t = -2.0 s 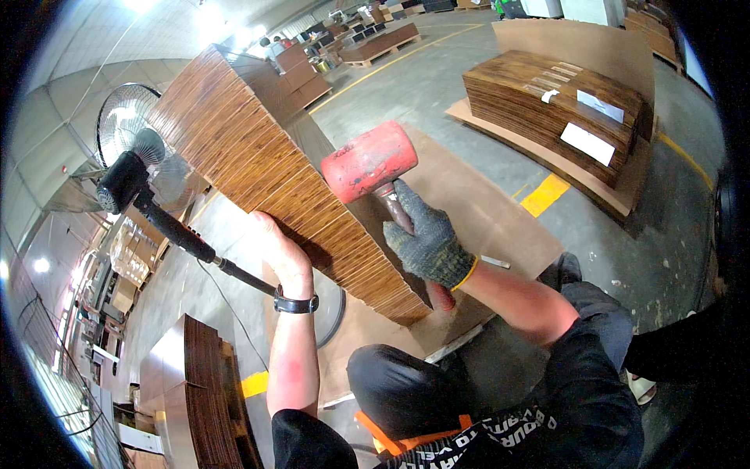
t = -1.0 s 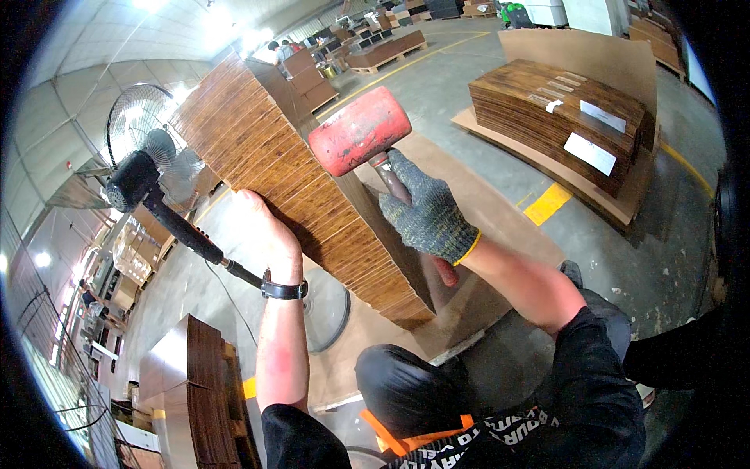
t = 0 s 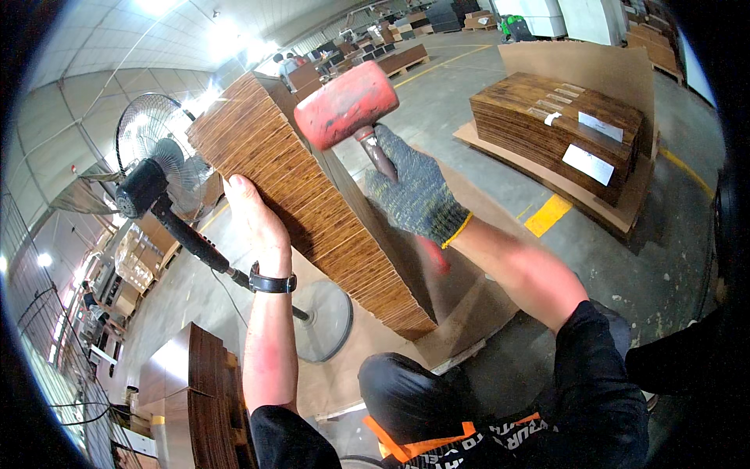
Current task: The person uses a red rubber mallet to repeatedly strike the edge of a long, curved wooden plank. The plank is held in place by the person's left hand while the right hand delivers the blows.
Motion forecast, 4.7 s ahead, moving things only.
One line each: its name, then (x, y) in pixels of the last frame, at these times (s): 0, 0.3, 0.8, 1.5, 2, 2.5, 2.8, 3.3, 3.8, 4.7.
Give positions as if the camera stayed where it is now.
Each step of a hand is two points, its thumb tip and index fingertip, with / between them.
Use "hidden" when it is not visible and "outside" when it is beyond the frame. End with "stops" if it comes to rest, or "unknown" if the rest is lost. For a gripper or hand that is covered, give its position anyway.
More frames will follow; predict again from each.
red rubber mallet: (353, 116) (337, 101) (381, 132) (368, 152) (386, 171) (389, 166) (379, 167) (398, 208) (407, 227) (411, 244)
left hand: (234, 179)/(233, 162) (234, 175)/(230, 159) (270, 207)/(258, 189) (275, 209)/(273, 195) (295, 223)/(292, 214) (294, 223)/(291, 213) (293, 223)/(294, 214) (324, 245)/(313, 234) (318, 245)/(311, 237) (342, 268)/(332, 262)
right hand: (371, 176)/(377, 130) (361, 159)/(365, 113) (397, 191)/(402, 142) (397, 206)/(398, 160) (402, 225)/(406, 182) (398, 225)/(407, 183) (395, 224)/(401, 181) (417, 254)/(421, 215) (424, 266)/(427, 229) (431, 281)/(434, 247)

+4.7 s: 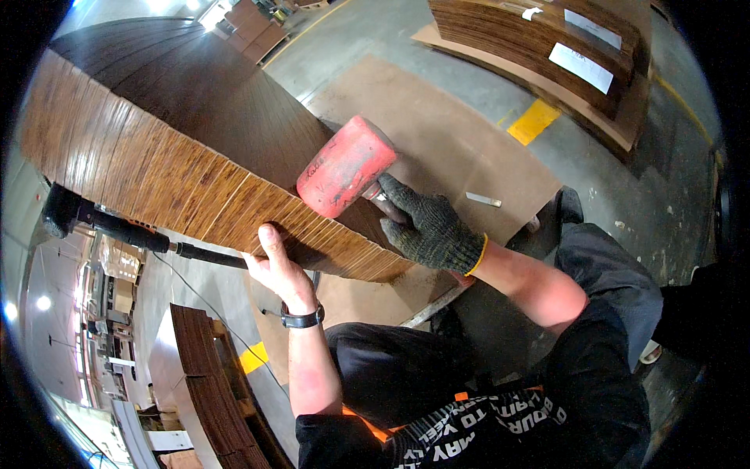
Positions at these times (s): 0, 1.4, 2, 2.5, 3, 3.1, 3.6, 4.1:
red rubber mallet: (354, 175) (374, 196) (387, 189) (371, 185) (361, 168) (355, 176) (386, 197) (391, 212)
left hand: (259, 229)/(254, 219) (311, 236)/(289, 227) (316, 237)/(286, 227) (316, 236)/(286, 227) (314, 236)/(287, 226) (313, 236)/(288, 227) (312, 239)/(288, 226) (313, 249)/(292, 234)
right hand: (390, 222)/(388, 174) (401, 242)/(398, 202) (405, 237)/(408, 196) (393, 233)/(395, 189) (381, 221)/(384, 171) (384, 224)/(384, 176) (409, 240)/(407, 203) (412, 248)/(408, 212)

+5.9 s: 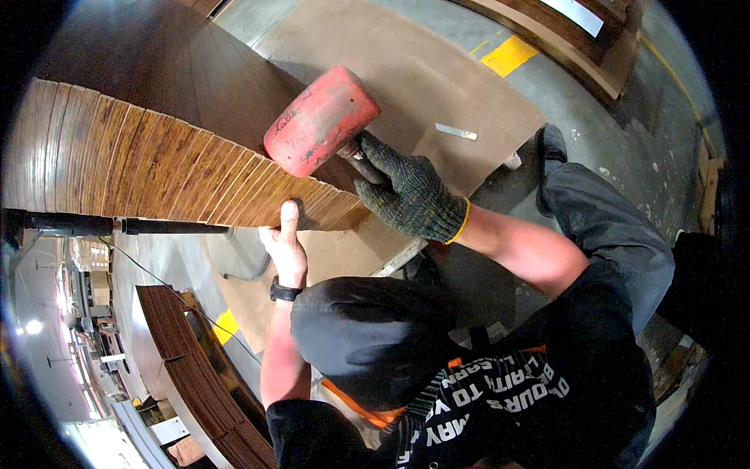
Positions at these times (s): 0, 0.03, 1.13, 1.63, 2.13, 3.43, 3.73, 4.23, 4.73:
red rubber mallet: (330, 130) (336, 124) (435, 103) stops
left hand: (289, 204)/(279, 197) (289, 204)/(280, 197) (275, 210)/(271, 206) (272, 212)/(277, 220) (275, 207)/(275, 211) (294, 222)/(279, 212) (291, 228)/(275, 229) (297, 237)/(276, 209) (294, 232)/(270, 210)
right hand: (365, 182)/(367, 130) (366, 183)/(367, 130) (449, 119)/(448, 103) (331, 180)/(298, 151) (339, 183)/(300, 155) (351, 194)/(311, 146) (348, 188)/(302, 142) (346, 197)/(303, 149) (349, 206)/(306, 157)

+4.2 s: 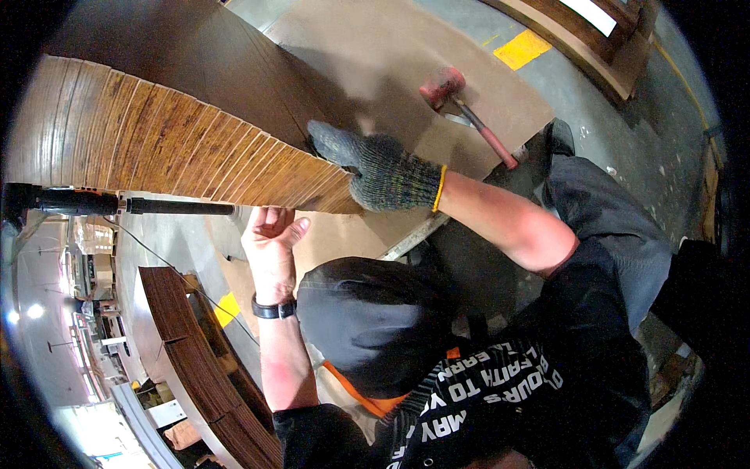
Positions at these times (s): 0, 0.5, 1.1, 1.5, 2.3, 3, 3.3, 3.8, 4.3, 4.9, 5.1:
red rubber mallet: (448, 93) (448, 93) (448, 93) (448, 93) (448, 93) (431, 87) (390, 118) (375, 135) (374, 133) (356, 122) (363, 111)
left hand: (302, 217)/(282, 188) (300, 212)/(276, 189) (305, 206)/(278, 184) (269, 193)/(269, 187) (262, 195)/(270, 196) (294, 188)/(296, 187) (295, 186)/(295, 186) (290, 186)/(293, 187) (292, 187)/(294, 187) (273, 183)/(281, 176) (268, 182)/(282, 178)
right hand: (353, 178)/(311, 129) (356, 187)/(314, 137) (356, 185)/(313, 134) (358, 191)/(313, 137) (343, 194)/(308, 151) (447, 136)/(450, 125) (418, 187)/(413, 152) (411, 197)/(403, 162) (407, 198)/(402, 161) (397, 191)/(392, 146) (400, 189)/(398, 143)

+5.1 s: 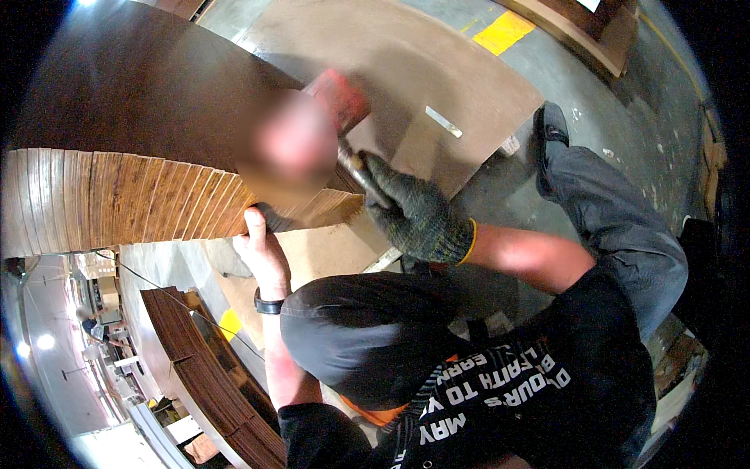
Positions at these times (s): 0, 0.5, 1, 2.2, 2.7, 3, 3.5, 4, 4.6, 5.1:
red rubber mallet: (321, 130) (298, 122) (233, 96) (157, 113) (90, 112) (75, 118) hidden (107, 63) (313, 109) (342, 139)
left hand: (242, 210)/(257, 201) (237, 214)/(243, 210) (150, 210)/(161, 184) (164, 206)/(168, 186) (81, 223)/(96, 177) (76, 222)/(96, 174) (77, 222)/(97, 173) (79, 237)/(93, 185) (220, 207)/(215, 194) (208, 218)/(218, 195)
right hand: (377, 203)/(370, 155) (372, 194)/(362, 143) (341, 184)/(330, 124) (318, 179)/(305, 107) (285, 161)/(265, 90) (281, 164)/(263, 85) (254, 146)/(228, 61) (303, 148)/(285, 70) (380, 189)/(366, 138) (386, 209)/(371, 166)

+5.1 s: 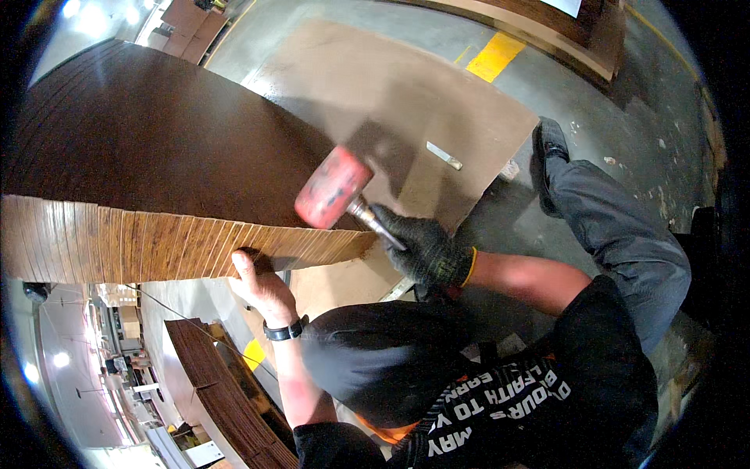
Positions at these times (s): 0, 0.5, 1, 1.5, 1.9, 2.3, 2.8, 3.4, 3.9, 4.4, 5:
red rubber mallet: (341, 193) (358, 199) (375, 193) (380, 205) (375, 215) (378, 205) (376, 215) (389, 200) (389, 213) (390, 207) (391, 203)
left hand: (233, 258)/(240, 238) (284, 253)/(292, 256) (283, 259)/(291, 246) (316, 259)/(311, 251) (323, 260)/(318, 247) (320, 264)/(316, 252) (312, 263)/(316, 253) (311, 264)/(319, 253) (318, 260)/(322, 257) (321, 268)/(319, 260) (358, 269)/(345, 255)
right hand: (392, 245)/(375, 207) (404, 246)/(390, 211) (415, 249)/(401, 211) (414, 246)/(402, 213) (417, 254)/(401, 220) (419, 255)/(403, 217) (421, 259)/(407, 239) (419, 254)/(406, 218) (419, 250)/(407, 215) (426, 255)/(409, 227) (422, 244)/(406, 211)

